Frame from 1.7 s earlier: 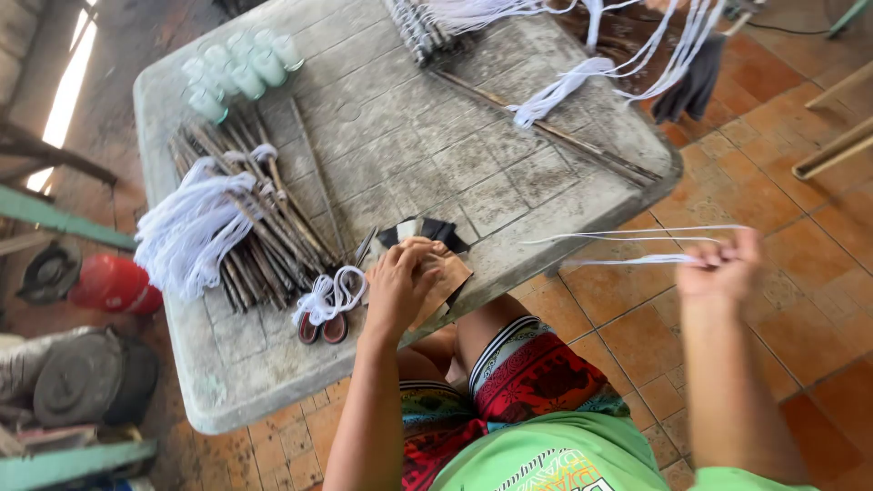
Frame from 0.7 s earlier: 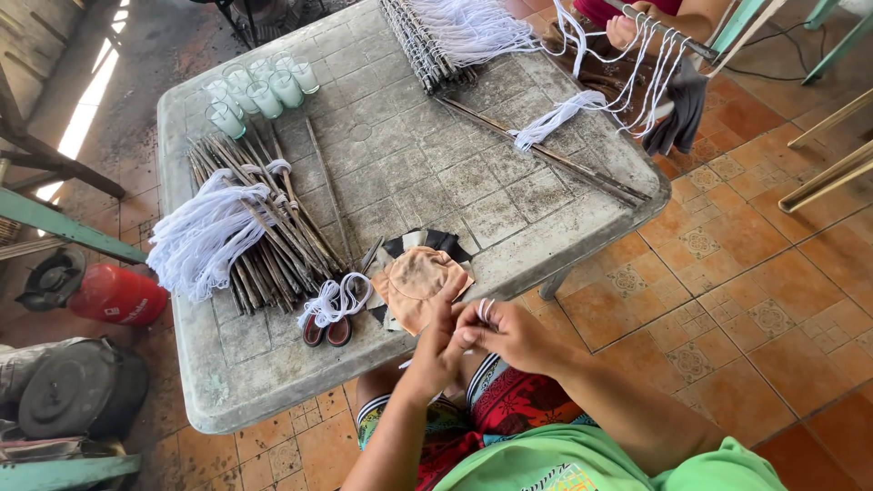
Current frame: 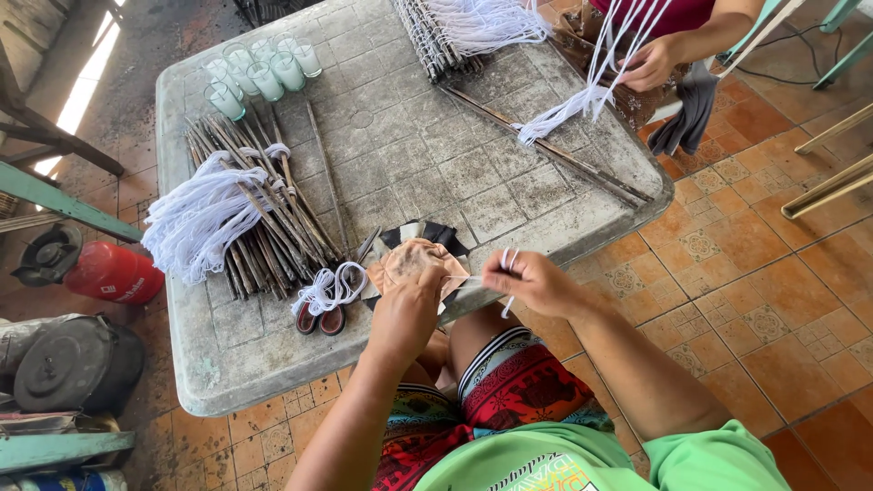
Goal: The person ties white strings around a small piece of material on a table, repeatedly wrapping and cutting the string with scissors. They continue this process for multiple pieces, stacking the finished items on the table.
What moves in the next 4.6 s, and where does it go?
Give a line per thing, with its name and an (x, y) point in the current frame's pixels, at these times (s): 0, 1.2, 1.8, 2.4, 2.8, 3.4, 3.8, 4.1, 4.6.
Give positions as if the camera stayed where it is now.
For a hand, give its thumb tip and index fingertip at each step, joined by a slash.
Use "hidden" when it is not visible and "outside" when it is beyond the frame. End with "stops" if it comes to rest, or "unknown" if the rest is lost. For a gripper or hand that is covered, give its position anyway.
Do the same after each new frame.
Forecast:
bunch of knotted white string loops: (507, 266) (545, 194) (529, 204) (592, 201) (489, 335) (511, 330) (452, 334) (473, 310) (474, 314)
left hand: (446, 286)/(442, 283) (399, 273)/(392, 272) (382, 299)/(371, 303) (372, 301)/(369, 304) (431, 336)/(439, 300) (449, 335)/(450, 335) (457, 351)/(462, 347) (426, 321)/(421, 318) (429, 328)/(426, 325)
right hand: (486, 273)/(485, 284) (525, 189)/(524, 196) (509, 205)/(509, 204) (557, 210)/(557, 185) (466, 334)/(452, 316) (459, 332)/(468, 295) (440, 339)/(442, 342) (442, 326)/(439, 323) (433, 323)/(431, 318)

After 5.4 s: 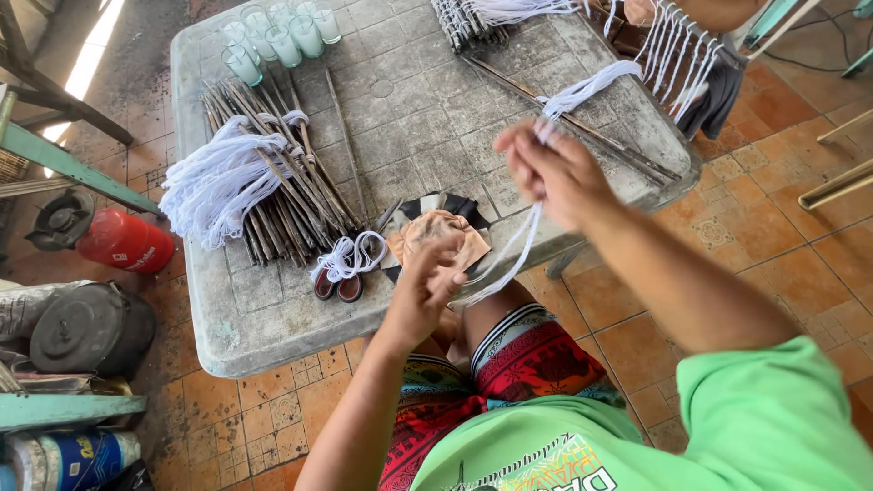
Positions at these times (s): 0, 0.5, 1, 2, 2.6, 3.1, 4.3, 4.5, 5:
bunch of knotted white string loops: (533, 211) (500, 184) (483, 181) (535, 168) (444, 243) (481, 232) (468, 236) stops
small loose bundle of white strings: (349, 256) (349, 256) (349, 256) (349, 256) (344, 257) (370, 244) (365, 248) (363, 250) (358, 256)
left hand: (465, 275)/(458, 241) (395, 272)/(391, 254) (393, 273)/(389, 250) (388, 345)/(392, 342) (349, 279)/(343, 275) (364, 244)/(358, 240) (364, 247)/(361, 248) (360, 247)/(358, 248) (347, 253)/(345, 251)
right hand: (516, 148)/(495, 158) (490, 200)/(518, 210) (484, 179)/(507, 187) (523, 141)/(515, 129) (379, 256)/(372, 244) (383, 242)/(389, 242) (383, 246)/(383, 243) (382, 246)/(382, 241) (402, 229)/(386, 227)

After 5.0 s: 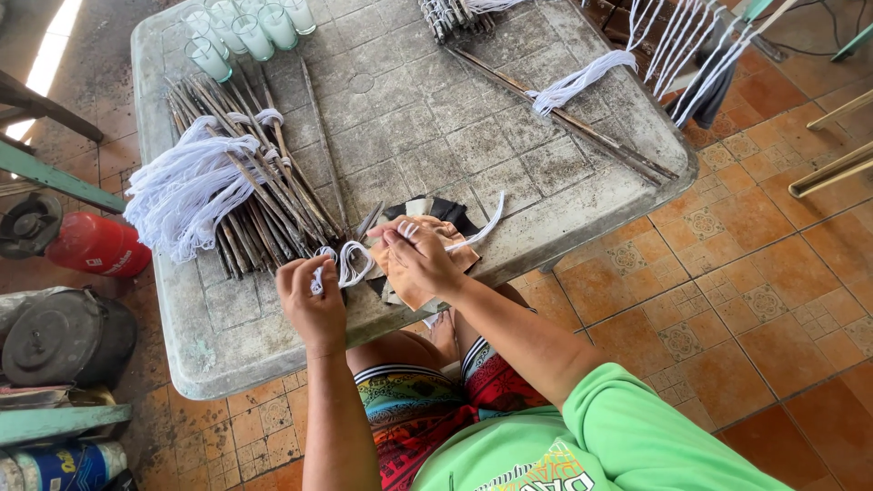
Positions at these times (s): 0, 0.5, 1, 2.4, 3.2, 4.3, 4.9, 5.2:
bunch of knotted white string loops: (450, 244) (419, 279) (449, 267) (443, 274) (497, 182) (406, 235) (467, 228) (499, 225)
small loose bundle of white strings: (341, 265) (332, 268) (332, 268) (332, 268) (332, 268) (310, 277) (253, 293) (219, 301)
left hand: (328, 262)/(326, 260) (397, 286)/(416, 277) (434, 287)/(439, 291) (433, 288)/(436, 290) (333, 303)/(333, 296) (381, 269)/(373, 252) (280, 285)/(280, 277) (235, 298)/(234, 285)
right hand: (385, 239)/(368, 236) (392, 313)/(376, 263) (436, 276)/(402, 248) (457, 262)/(407, 242) (445, 197)/(441, 191) (381, 259)/(380, 254) (466, 203)/(466, 206) (501, 199)/(513, 194)

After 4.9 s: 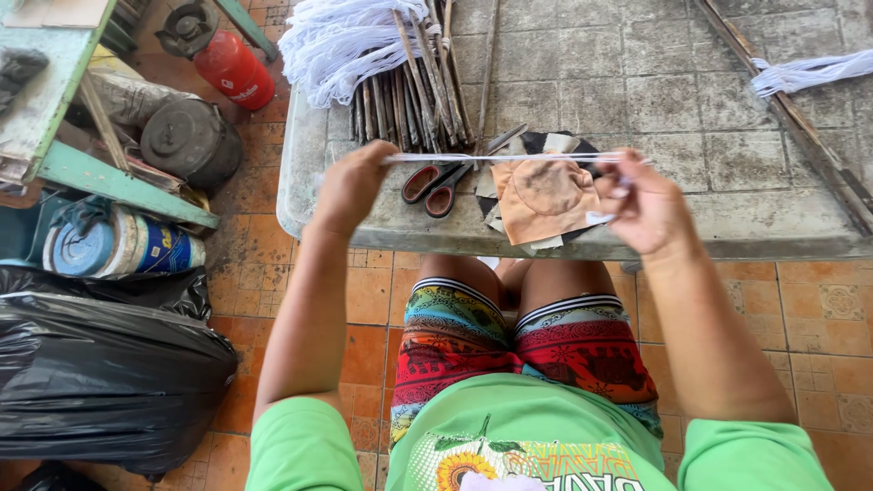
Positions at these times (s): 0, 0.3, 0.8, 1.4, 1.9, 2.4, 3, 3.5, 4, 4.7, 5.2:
bunch of knotted white string loops: (610, 184) (646, 196) (653, 200) (674, 192) (672, 216) (654, 210) (729, 198) (759, 190) (757, 194) (820, 198) (710, 203)
small loose bundle of white strings: (375, 160) (345, 153) (380, 170) stops
left hand: (397, 163)/(400, 155) (354, 157)/(357, 145) (556, 168)/(570, 139) (622, 185)/(623, 183) (452, 161)/(453, 157) (405, 123)/(402, 122) (538, 169)/(526, 175) (516, 170)/(511, 173) (522, 178)/(516, 180) (526, 179)/(520, 178) (565, 203)/(575, 170)
right hand: (624, 158)/(623, 160) (663, 169)/(684, 168) (641, 184)/(647, 182) (634, 188)/(629, 190) (700, 152)/(708, 164) (638, 176)/(648, 178) (723, 154)/(723, 159) (763, 152)/(766, 157) (763, 152)/(764, 157) (833, 157)/(859, 147) (636, 195)/(691, 140)

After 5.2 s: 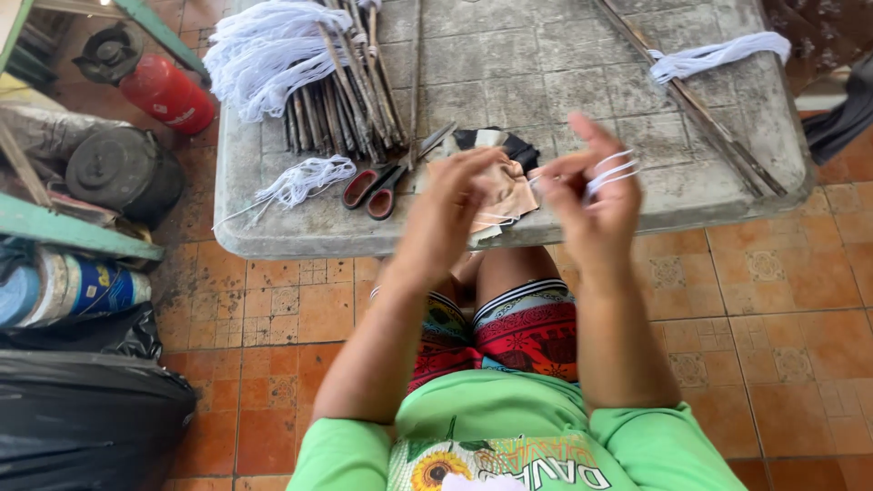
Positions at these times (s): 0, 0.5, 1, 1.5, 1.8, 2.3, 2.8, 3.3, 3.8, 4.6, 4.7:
bunch of knotted white string loops: (607, 175) (574, 213) (502, 229) (550, 210) (551, 203) (537, 210) (519, 211) (524, 202) (519, 204) (636, 160) (504, 153)
left hand: (486, 190)/(492, 158) (497, 214)/(498, 204) (515, 238)/(516, 225) (495, 203)/(495, 196) (496, 205)/(495, 205) (506, 205)/(506, 198) (501, 214)/(506, 215) (497, 216)/(505, 212) (495, 217)/(500, 215) (314, 168)/(315, 159) (300, 161)/(299, 151)
right hand: (545, 174)/(584, 119) (509, 207)/(566, 151) (499, 215)/(490, 213) (511, 203)/(509, 203) (504, 197)/(511, 194) (550, 195)/(539, 207) (532, 234)/(484, 160) (572, 191)/(492, 154) (563, 190)/(485, 156) (609, 134)/(609, 135) (455, 153)/(473, 135)

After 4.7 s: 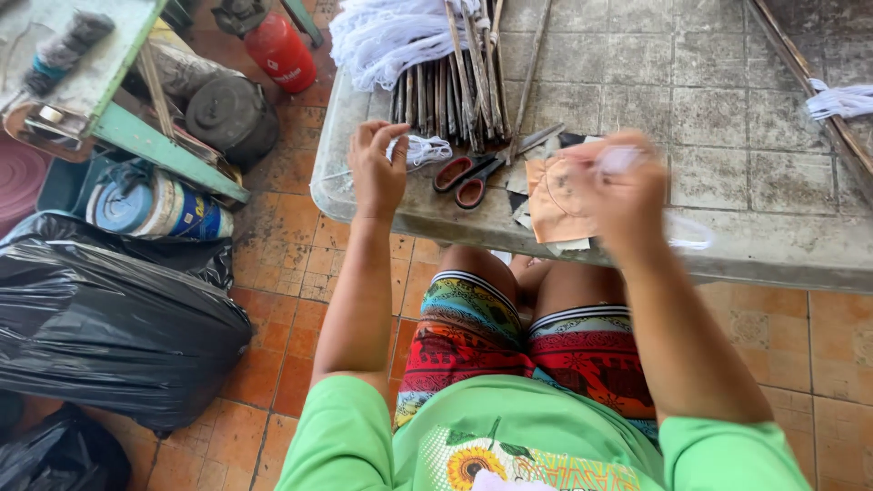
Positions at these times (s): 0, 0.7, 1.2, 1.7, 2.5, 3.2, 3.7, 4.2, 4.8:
bunch of knotted white string loops: (623, 166) (596, 139) (735, 215) (800, 204) (772, 220) (777, 219) (794, 210) (724, 228) (687, 229)
left hand: (407, 138)/(409, 128) (419, 151)/(423, 140) (487, 152)/(487, 142) (737, 209)/(742, 187) (602, 175)/(602, 170) (581, 185)/(583, 182) (598, 183)/(603, 168) (654, 216)/(650, 205) (629, 206)/(628, 195)
right hand: (570, 158)/(594, 142) (574, 126)/(577, 129) (750, 167)/(759, 170) (806, 185)/(802, 186) (847, 171)/(837, 175) (857, 171)/(851, 181) (750, 194)/(754, 197) (669, 206)/(663, 204) (639, 219)/(642, 220)

